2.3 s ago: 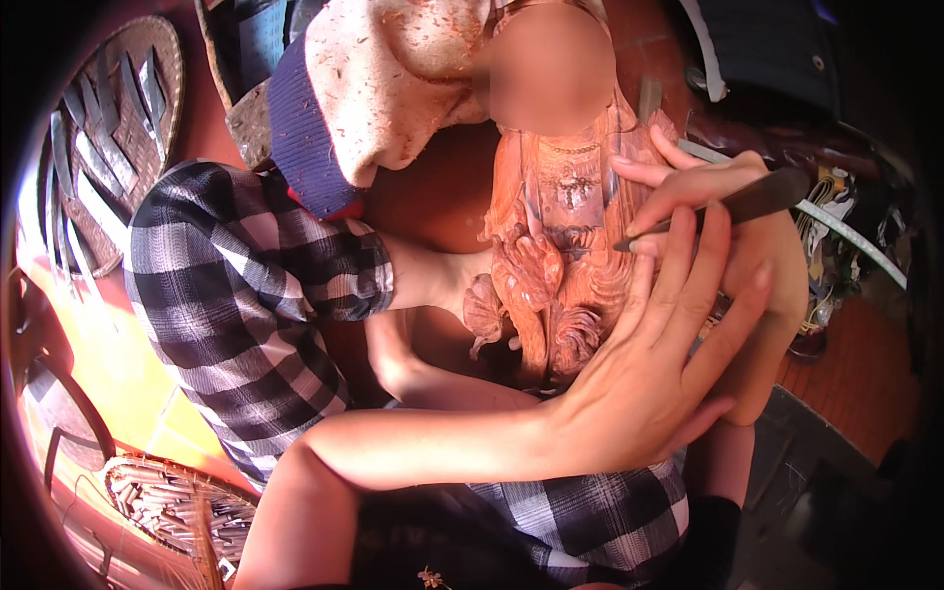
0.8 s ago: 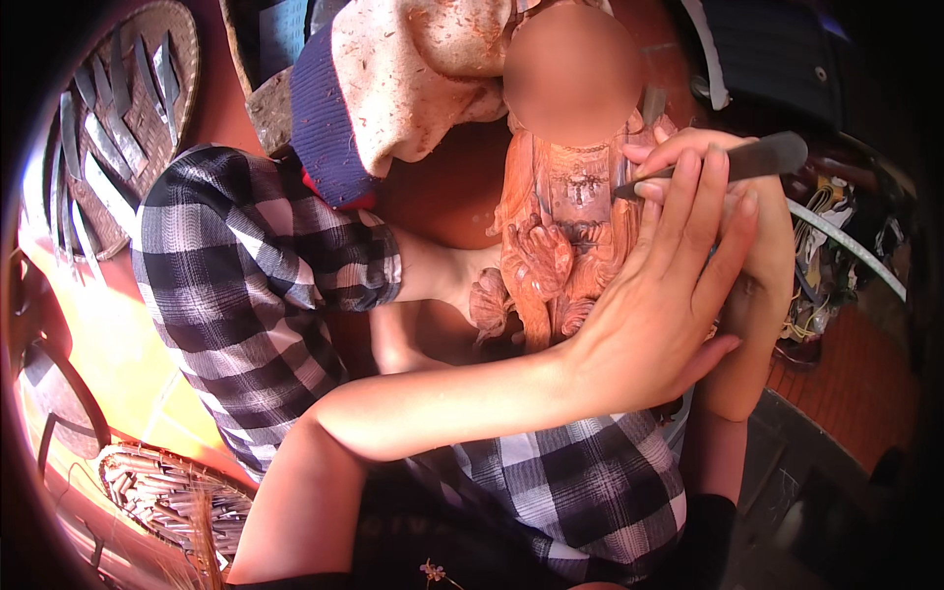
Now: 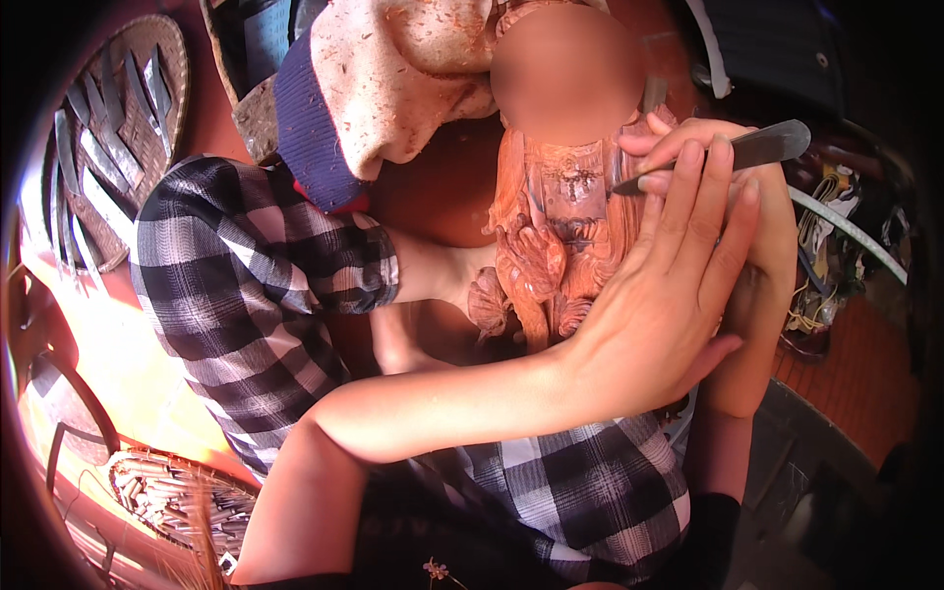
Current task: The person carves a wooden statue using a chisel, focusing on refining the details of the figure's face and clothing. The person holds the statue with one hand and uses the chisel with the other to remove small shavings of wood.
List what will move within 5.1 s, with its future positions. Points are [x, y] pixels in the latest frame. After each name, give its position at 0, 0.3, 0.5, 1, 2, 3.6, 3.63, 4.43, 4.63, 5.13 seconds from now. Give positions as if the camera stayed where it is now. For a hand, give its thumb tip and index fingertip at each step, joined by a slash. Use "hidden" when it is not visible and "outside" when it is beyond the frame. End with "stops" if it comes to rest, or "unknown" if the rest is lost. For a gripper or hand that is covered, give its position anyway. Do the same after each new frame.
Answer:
flat steel chisel: [714, 159] [710, 163] [715, 189] [714, 196] [756, 165] [723, 159] [714, 140] [717, 188] [705, 133] [697, 150]
left hand: [724, 341]/[747, 183] [716, 341]/[741, 182] [703, 374]/[737, 224] [703, 382]/[741, 222] [729, 393]/[793, 262] [737, 346]/[755, 183] [733, 330]/[751, 168] [720, 367]/[777, 246] [726, 329]/[770, 199] [709, 332]/[752, 201]
right hand: [666, 176]/[644, 177] [653, 182]/[644, 188] [658, 220]/[648, 211] [655, 206]/[649, 190] [688, 178]/[696, 157] [695, 178]/[656, 170] [690, 166]/[651, 159] [661, 198]/[659, 181] [647, 177]/[645, 161] [653, 186]/[646, 166]

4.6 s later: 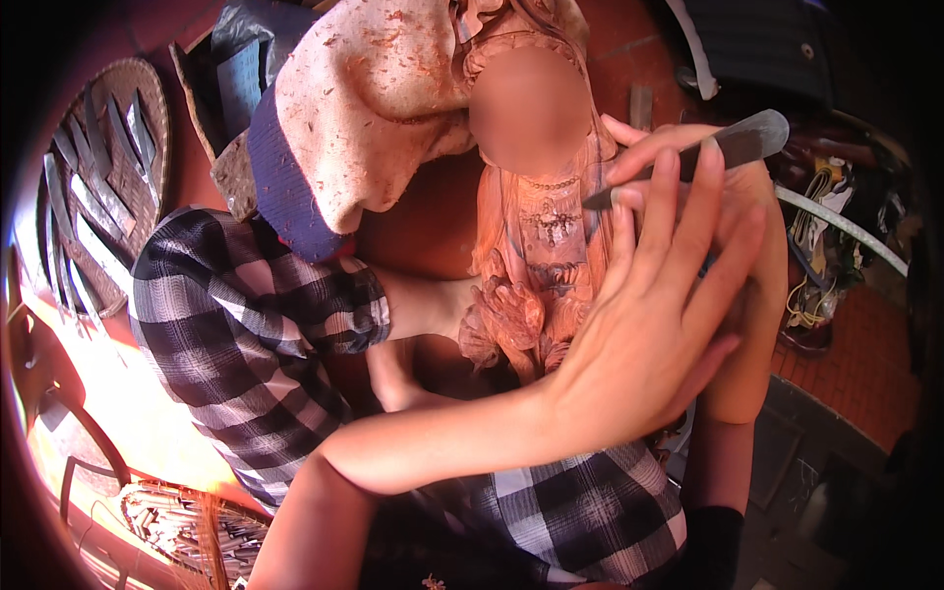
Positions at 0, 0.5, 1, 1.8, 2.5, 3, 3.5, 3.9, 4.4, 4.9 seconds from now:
flat steel chisel: [687, 162] [680, 180] [681, 189] [701, 169] [694, 153] [699, 150] [685, 148] [707, 201] [695, 167] [692, 173]
left hand: [714, 358]/[757, 229] [697, 362]/[738, 231] [712, 354]/[749, 223] [719, 342]/[736, 171] [708, 341]/[713, 151] [710, 340]/[718, 158] [714, 348]/[724, 169] [716, 370]/[735, 198] [714, 361]/[727, 187] [704, 374]/[717, 209]
right hand: [628, 213]/[625, 197] [634, 222]/[627, 201] [634, 207]/[632, 198] [645, 170]/[632, 155] [639, 165]/[624, 140] [650, 161]/[630, 132] [663, 161]/[633, 141] [666, 196]/[644, 173] [644, 197]/[629, 173] [644, 206]/[627, 190]

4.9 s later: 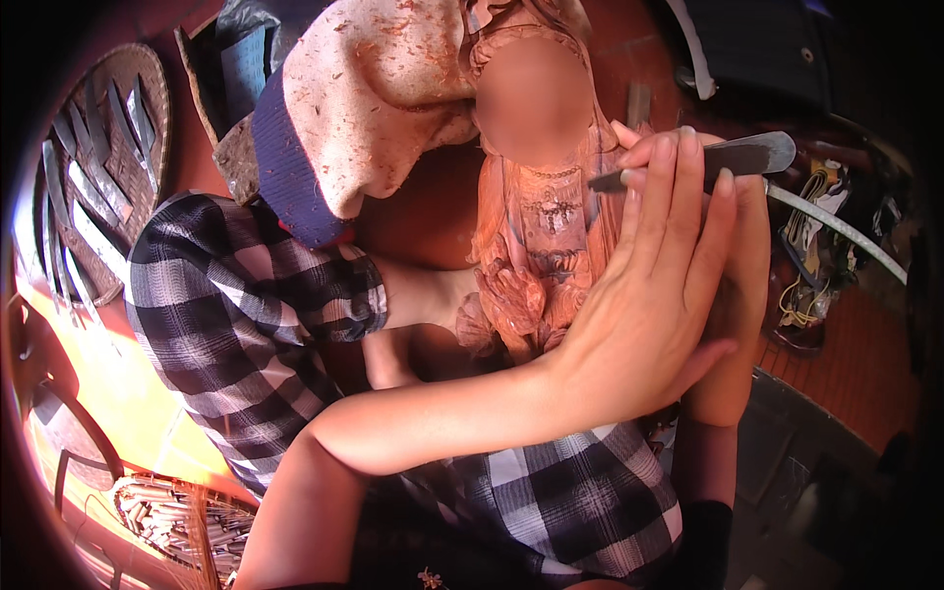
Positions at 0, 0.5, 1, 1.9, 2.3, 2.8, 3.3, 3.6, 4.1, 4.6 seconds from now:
flat steel chisel: [695, 165] [704, 206] [696, 231] [690, 186] [719, 230] [683, 178] [701, 172] [752, 219] [728, 255] [720, 222]
left hand: [702, 364]/[718, 200] [710, 385]/[736, 235] [702, 388]/[722, 247] [707, 385]/[733, 237] unknown
right hand: [647, 196]/[630, 180] [674, 227]/[652, 200] [642, 236]/[639, 221] [644, 242]/[631, 221] [647, 239]/[638, 219] [629, 225]/[623, 206] [650, 199]/[640, 187] [711, 225]/[702, 201] [653, 277]/[656, 258] [657, 252]/[649, 233]

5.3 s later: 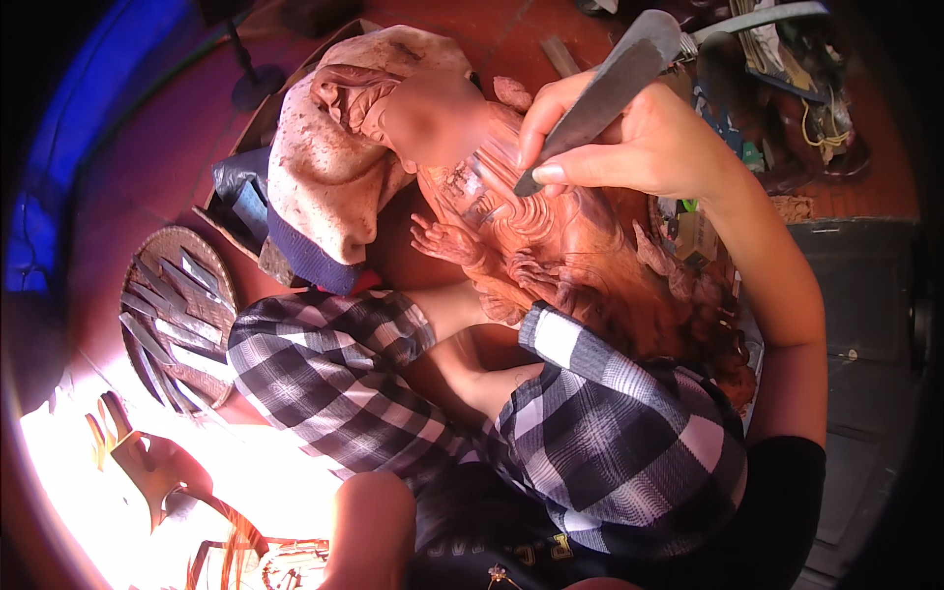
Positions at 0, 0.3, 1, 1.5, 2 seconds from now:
flat steel chisel: [600, 103] [620, 144] [604, 230] [612, 219] [608, 202]
left hand: outside outside [678, 370]/[674, 251] [676, 364]/[660, 230] [678, 358]/[657, 205]
right hand: [550, 178]/[529, 164] [558, 191]/[563, 171] [560, 218]/[572, 219] [557, 219]/[578, 222] [558, 202]/[572, 207]

